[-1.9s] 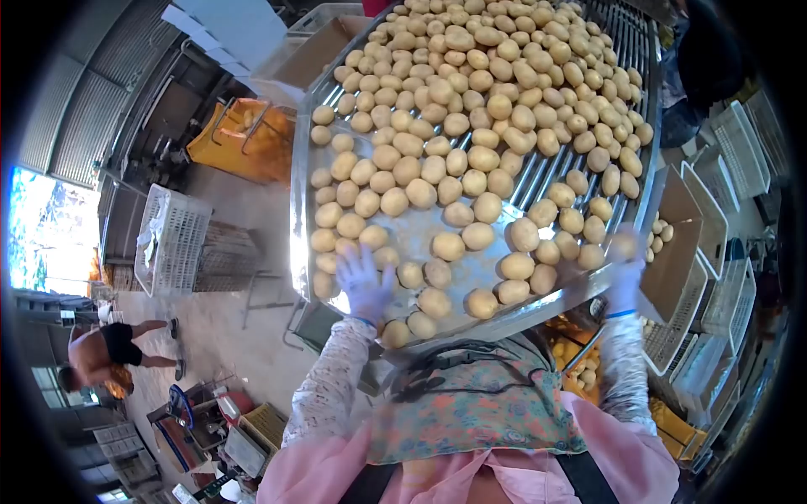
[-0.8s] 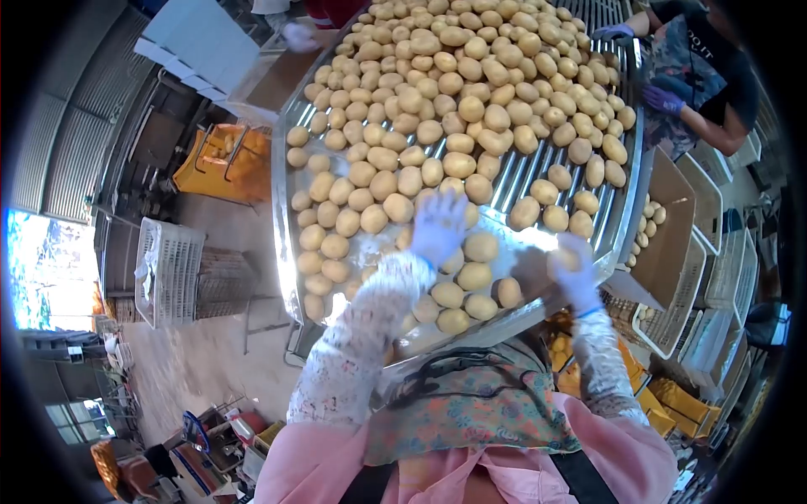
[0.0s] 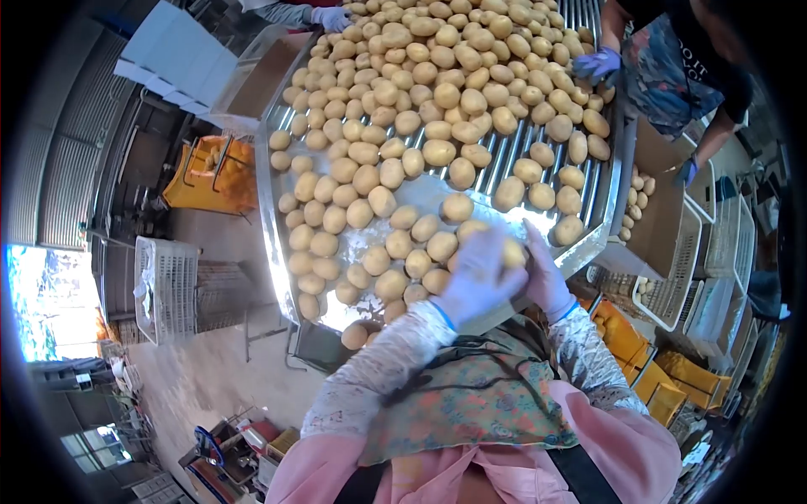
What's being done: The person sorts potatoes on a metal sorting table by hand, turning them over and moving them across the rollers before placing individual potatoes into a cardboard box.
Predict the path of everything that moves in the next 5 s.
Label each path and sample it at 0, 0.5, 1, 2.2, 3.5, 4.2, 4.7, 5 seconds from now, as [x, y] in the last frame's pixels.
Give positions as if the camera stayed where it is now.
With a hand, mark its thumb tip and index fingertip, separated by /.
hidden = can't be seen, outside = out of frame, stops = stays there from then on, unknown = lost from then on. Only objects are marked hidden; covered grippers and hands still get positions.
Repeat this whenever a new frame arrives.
yellow potato: hidden [503, 250] [521, 254] hidden hidden hidden hidden hidden
yellow potato: hidden hidden hidden hidden [470, 202] [470, 201] [595, 293] hidden
left hand: [513, 276]/[506, 235] [438, 299]/[412, 269] [395, 273]/[367, 256] [407, 276]/[374, 253] [388, 329]/[368, 299] [419, 289]/[409, 266] [441, 218]/[436, 197] [439, 218]/[422, 195]
right hand: [522, 253]/[518, 230] [533, 250]/[545, 237] [529, 233]/[509, 238] [424, 235]/[418, 226] [506, 274]/[496, 237] [475, 208]/[460, 188] [595, 289]/[596, 279] [673, 374]/[682, 379]

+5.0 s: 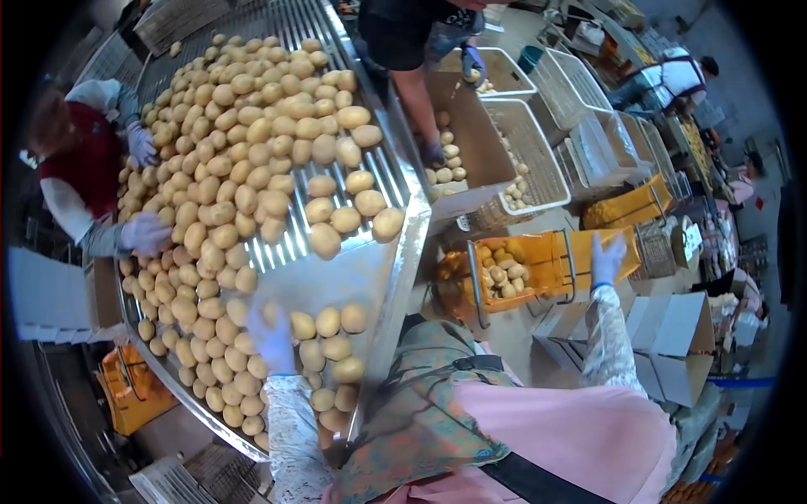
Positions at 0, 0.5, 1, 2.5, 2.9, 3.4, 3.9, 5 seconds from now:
yellow potato: hidden hidden hidden [352, 286] [378, 262] hidden hidden hidden
yellow potato: hidden hidden hidden [268, 262] [268, 262] [267, 264] [431, 148] hidden
left hand: [281, 307]/[257, 299] [339, 400]/[315, 379] [340, 363]/[310, 341] [363, 299]/[336, 271] [308, 381]/[271, 366] [319, 377]/[281, 382] [268, 375]/[244, 383] [285, 330]/[247, 335]
right hand: [597, 234]/[610, 229] [359, 303]/[352, 294] [294, 242]/[282, 231] [349, 275]/[335, 261] [374, 272]/[368, 267] [275, 279]/[261, 262] [421, 161]/[424, 130] [341, 222]/[328, 190]

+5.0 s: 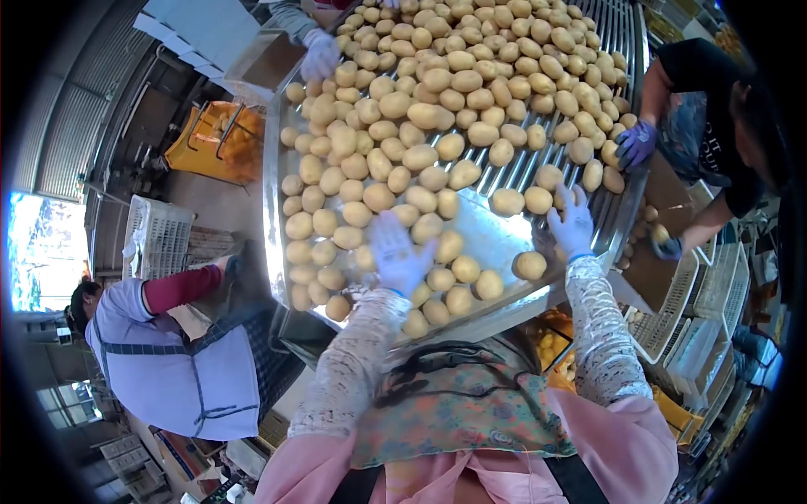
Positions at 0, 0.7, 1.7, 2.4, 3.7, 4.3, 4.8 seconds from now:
yellow potato: hidden hidden hidden hidden [462, 279] [648, 234] hidden
left hand: [430, 239]/[396, 210] [415, 303]/[389, 275] [421, 323]/[414, 287] [371, 238]/[347, 213] [407, 207]/[393, 187] [375, 297]/[363, 268] [366, 332]/[349, 303]
right hand: [545, 212]/[560, 182] [418, 276]/[420, 257] [487, 306]/[480, 261] [493, 198]/[491, 180] [455, 321]/[444, 299] [631, 233]/[651, 213] [449, 311]/[423, 282]

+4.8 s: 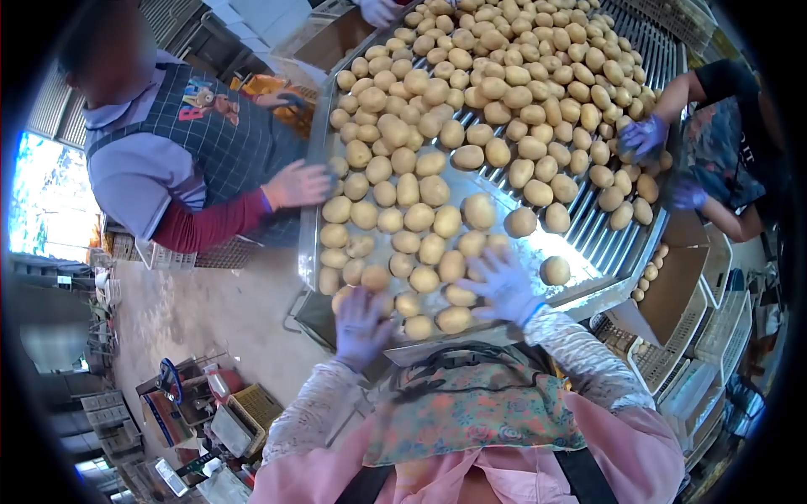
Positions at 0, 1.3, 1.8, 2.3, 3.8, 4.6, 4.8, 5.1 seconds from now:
yellow potato: hidden [492, 270] [529, 268] [672, 289] hidden hidden hidden hidden
left hand: [392, 324]/[379, 292] [401, 240]/[399, 220] [438, 211]/[414, 185] [419, 308]/[420, 275] [442, 303]/[438, 268] [397, 262]/[385, 233] [475, 252]/[452, 220] [409, 308]/[397, 276]
right hand: [477, 314]/[458, 281] [489, 303]/[486, 270] [522, 286]/[522, 264] [673, 288]/[683, 285] [506, 299]/[507, 266] [656, 277]/[664, 269] [606, 274]/[619, 252] [517, 300]/[523, 265]

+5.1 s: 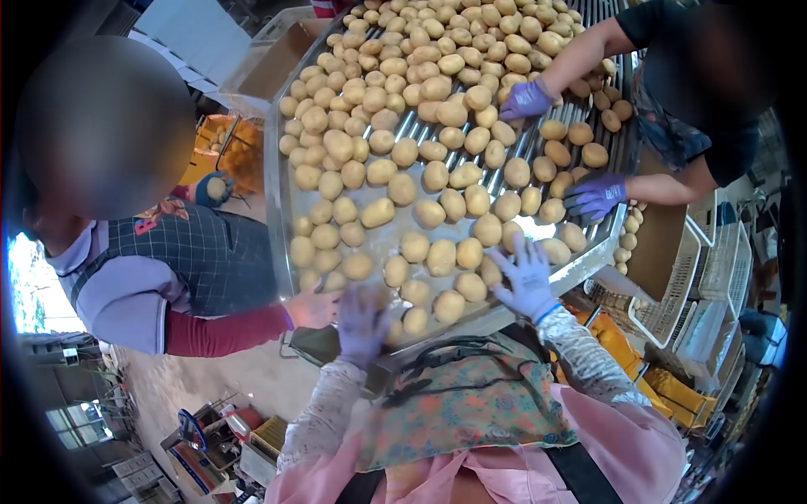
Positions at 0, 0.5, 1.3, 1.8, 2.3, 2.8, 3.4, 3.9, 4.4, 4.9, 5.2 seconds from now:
yellow potato: hidden hidden [593, 198] [593, 198] [598, 233] hidden hidden hidden hidden hidden hidden
yellow potato: hidden hidden hidden hidden [570, 184] [561, 190] [577, 200] [616, 328] hidden hidden hidden
yellow potato: hidden hidden hidden hidden hidden hidden hidden hidden hidden [499, 278] [491, 246]
left hand: [390, 317]/[371, 289] [417, 283]/[396, 248] [438, 325]/[432, 287] [420, 316]/[403, 278] [420, 288]/[408, 252] [455, 313]/[452, 280] [447, 271]/[429, 241] [366, 275]/[342, 249] [398, 327]/[395, 298] [401, 286]/[378, 256] [464, 264]/[437, 229]
right hand: [494, 288]/[492, 253] [519, 218]/[516, 202] [529, 251]/[543, 220] [535, 184]/[534, 157] [583, 239]/[595, 209] [552, 204]/[557, 173] [574, 213]/[585, 179] [613, 330]/[613, 301] [482, 300]/[476, 261] [487, 328]/[470, 307] [486, 262]/[485, 237]

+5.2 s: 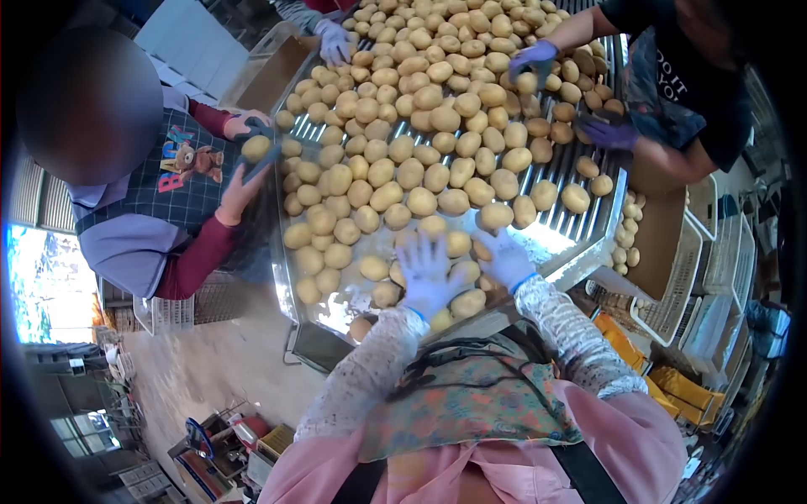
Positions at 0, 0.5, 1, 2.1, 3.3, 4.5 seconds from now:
yellow potato: [484, 248] [652, 230] hidden hidden hidden hidden
left hand: [458, 267]/[430, 233] [405, 248]/[378, 230] [389, 312]/[378, 281] [471, 250]/[461, 217] [457, 225]/[447, 202] [427, 305]/[417, 280]
right hand: [480, 264]/[479, 239] [595, 225]/[606, 193] [456, 292]/[449, 261] [631, 244]/[645, 224] [503, 243]/[504, 224] [520, 264]/[535, 228]

